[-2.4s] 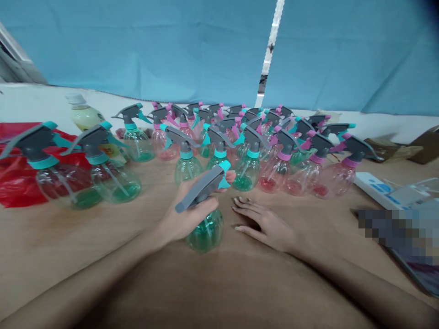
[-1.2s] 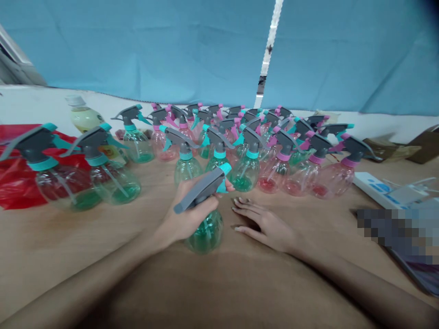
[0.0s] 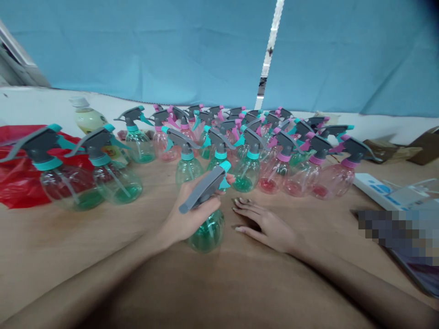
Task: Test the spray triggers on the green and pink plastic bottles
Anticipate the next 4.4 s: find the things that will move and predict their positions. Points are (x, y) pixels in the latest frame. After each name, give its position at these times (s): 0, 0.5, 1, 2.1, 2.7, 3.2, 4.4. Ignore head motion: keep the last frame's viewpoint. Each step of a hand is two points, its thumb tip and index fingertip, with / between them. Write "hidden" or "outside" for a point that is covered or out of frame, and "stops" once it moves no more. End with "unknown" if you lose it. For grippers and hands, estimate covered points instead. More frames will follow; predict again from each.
left hand: (219, 200)/(233, 180) (220, 203)/(237, 177) (224, 202)/(235, 180) (230, 206)/(241, 185) (224, 194)/(228, 201) (234, 204)/(240, 177) (236, 202)/(237, 182)

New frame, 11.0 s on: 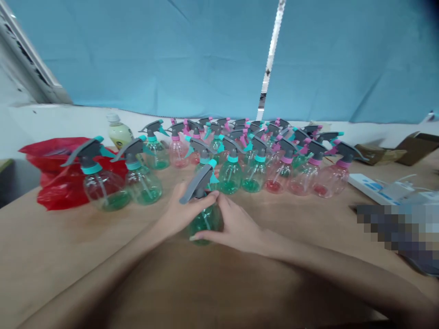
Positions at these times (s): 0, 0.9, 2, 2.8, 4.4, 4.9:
green spray bottle with grey and teal trigger: (203, 208) (167, 182) (173, 178) (171, 172) stops
green spray bottle with grey and teal trigger: (205, 161) (205, 161) (205, 161) (205, 161) (238, 206) (238, 207)
left hand: (216, 191)/(211, 192) (131, 201)/(138, 195) (150, 182)/(137, 179) (153, 195)/(144, 185) (258, 189)/(267, 172) unknown
right hand: (194, 240)/(202, 195) (157, 196)/(171, 165) (167, 189)/(179, 159) (207, 174)/(214, 164) (268, 226)/(260, 201) (258, 229)/(249, 204)

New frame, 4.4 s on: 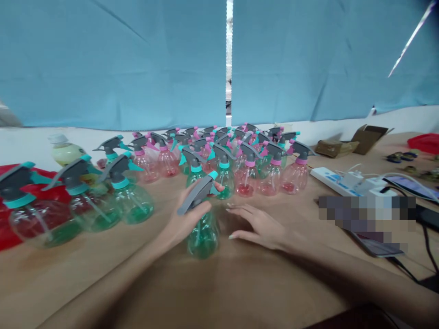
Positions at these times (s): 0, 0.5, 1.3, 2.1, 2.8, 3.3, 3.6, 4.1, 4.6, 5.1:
right hand: (232, 239)/(226, 212) (225, 243)/(218, 216) stops

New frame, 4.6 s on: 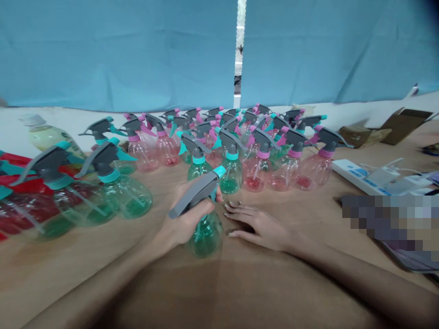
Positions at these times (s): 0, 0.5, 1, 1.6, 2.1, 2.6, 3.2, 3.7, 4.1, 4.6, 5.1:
left hand: (210, 203)/(219, 202) (215, 197)/(227, 192) (217, 197)/(229, 195) (216, 196)/(226, 197) (215, 198)/(226, 195) (214, 197)/(225, 190) (212, 200)/(221, 198) (212, 191)/(222, 186) (214, 189)/(222, 177) stops

